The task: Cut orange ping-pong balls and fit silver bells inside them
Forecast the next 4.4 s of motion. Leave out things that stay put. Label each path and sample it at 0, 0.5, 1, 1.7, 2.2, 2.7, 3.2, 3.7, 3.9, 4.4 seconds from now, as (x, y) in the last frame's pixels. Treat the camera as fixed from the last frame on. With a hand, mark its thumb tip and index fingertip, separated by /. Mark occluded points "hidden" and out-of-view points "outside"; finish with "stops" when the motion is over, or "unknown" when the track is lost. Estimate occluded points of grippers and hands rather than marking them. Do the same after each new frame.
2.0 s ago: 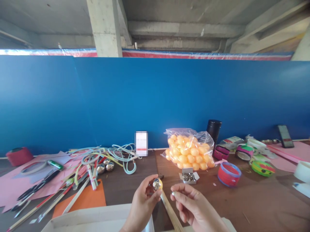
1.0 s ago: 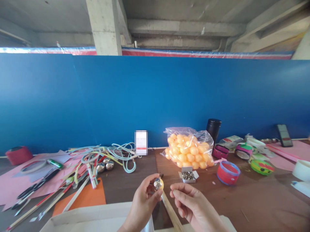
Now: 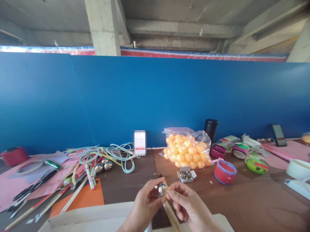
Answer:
left hand: (167, 198)/(165, 180) (168, 201)/(165, 182) (168, 202)/(166, 183) (168, 203)/(165, 184) (168, 203)/(166, 184) (169, 204)/(166, 184) (169, 203)/(166, 184) (169, 202)/(166, 185) (168, 202)/(166, 184) (165, 205)/(168, 187)

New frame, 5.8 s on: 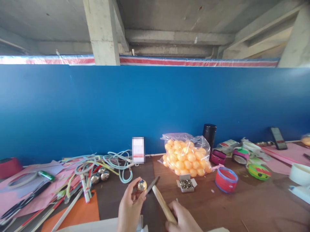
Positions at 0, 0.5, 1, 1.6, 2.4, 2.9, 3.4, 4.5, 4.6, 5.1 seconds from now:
small wooden-handled hammer: (164, 206) (163, 202) (162, 197) (161, 200) (164, 196) (163, 197) (163, 198) (163, 196) (165, 196) (162, 199)

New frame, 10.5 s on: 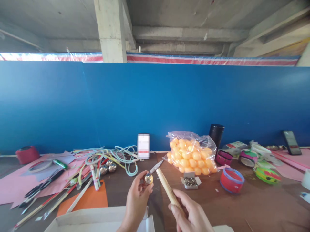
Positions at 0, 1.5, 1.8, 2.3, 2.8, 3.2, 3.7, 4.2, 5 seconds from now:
small wooden-handled hammer: (168, 191) (170, 200) (170, 200) (171, 202) (171, 203) (171, 204) (171, 209) stops
right hand: (173, 202)/(169, 194) (176, 205)/(170, 202) (177, 206)/(171, 205) (176, 205)/(171, 206) (176, 209)/(171, 204) (177, 210)/(172, 203) (178, 210)/(173, 204) (189, 185)/(185, 182) (195, 181)/(193, 179)

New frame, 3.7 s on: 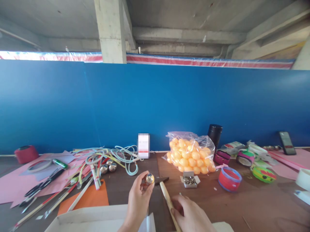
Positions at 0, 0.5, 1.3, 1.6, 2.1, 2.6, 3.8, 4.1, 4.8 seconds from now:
orange ping-pong ball with silver studs: (150, 179) (150, 179) (150, 179) (150, 180) (150, 180) (151, 179) (158, 183) (162, 189) (164, 192)
left hand: (153, 182)/(149, 173) (153, 183)/(148, 173) (154, 183)/(149, 174) (153, 184)/(149, 174) (154, 184)/(149, 174) (154, 183)/(149, 174) (162, 188)/(157, 177) (166, 197)/(163, 182) (165, 201)/(165, 185)
right hand: (177, 208)/(172, 203) (188, 183)/(184, 181) (194, 179)/(192, 178) (194, 180)/(192, 181) (195, 177)/(194, 180) (194, 176)/(194, 178) (173, 187)/(174, 191) (171, 188)/(173, 195) (171, 190)/(171, 195)

